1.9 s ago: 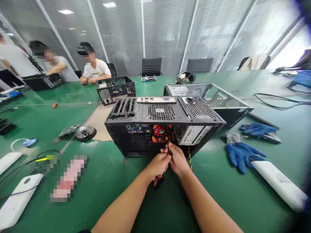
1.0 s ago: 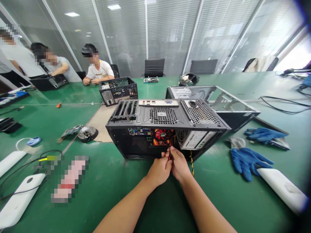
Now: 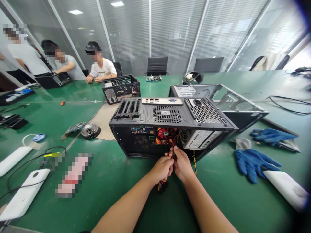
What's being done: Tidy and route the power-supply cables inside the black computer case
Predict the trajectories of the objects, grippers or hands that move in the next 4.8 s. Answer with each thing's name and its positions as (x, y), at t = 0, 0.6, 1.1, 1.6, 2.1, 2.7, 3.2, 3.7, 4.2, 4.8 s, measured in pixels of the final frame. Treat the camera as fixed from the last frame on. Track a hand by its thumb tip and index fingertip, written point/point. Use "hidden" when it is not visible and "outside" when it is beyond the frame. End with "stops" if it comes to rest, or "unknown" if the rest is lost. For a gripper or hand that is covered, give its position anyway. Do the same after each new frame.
multicolored power-supply cable bundle: (171, 159) (172, 159) (173, 157) (172, 157) (171, 161) (173, 159) (173, 159) (172, 159) (173, 159) (170, 167)

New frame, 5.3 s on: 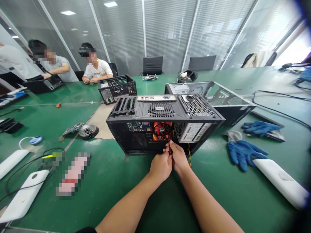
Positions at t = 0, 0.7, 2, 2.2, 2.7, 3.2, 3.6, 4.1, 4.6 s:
multicolored power-supply cable bundle: (170, 153) (167, 162) (172, 166) (171, 163) (169, 160) (169, 160) (170, 155) (171, 153) (169, 155)
left hand: (171, 156)/(172, 159) (173, 153)/(175, 159) (176, 159)/(173, 160) (174, 157)/(172, 158) (170, 150)/(172, 157) (170, 152)/(172, 155) (168, 150)/(175, 154) (173, 151)/(174, 159) (170, 151)/(171, 157)

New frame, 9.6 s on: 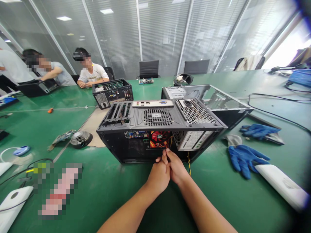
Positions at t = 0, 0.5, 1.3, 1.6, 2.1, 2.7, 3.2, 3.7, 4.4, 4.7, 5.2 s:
left hand: (169, 164)/(172, 165) (169, 159)/(170, 169) (168, 159)/(170, 169) (170, 162)/(170, 169) (168, 160)/(166, 168) (170, 165)/(171, 164) (169, 161)/(169, 169) (171, 163)/(173, 164) (170, 161)/(170, 169) (171, 165)/(172, 171) (172, 163)/(173, 167)
right hand: (168, 149)/(165, 156) (170, 148)/(164, 151) (171, 147)/(165, 152) (170, 148)/(167, 154) (172, 148)/(166, 152) (169, 149)/(166, 155) (171, 148)/(165, 152) (168, 149)/(164, 153) (172, 147)/(166, 149) stops

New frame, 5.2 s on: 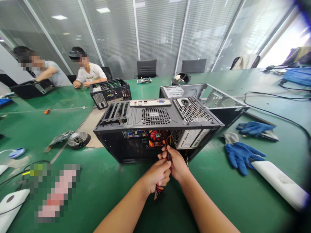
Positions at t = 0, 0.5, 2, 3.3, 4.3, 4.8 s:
multicolored power-supply cable bundle: (168, 159) (168, 158) (167, 158) (164, 161) stops

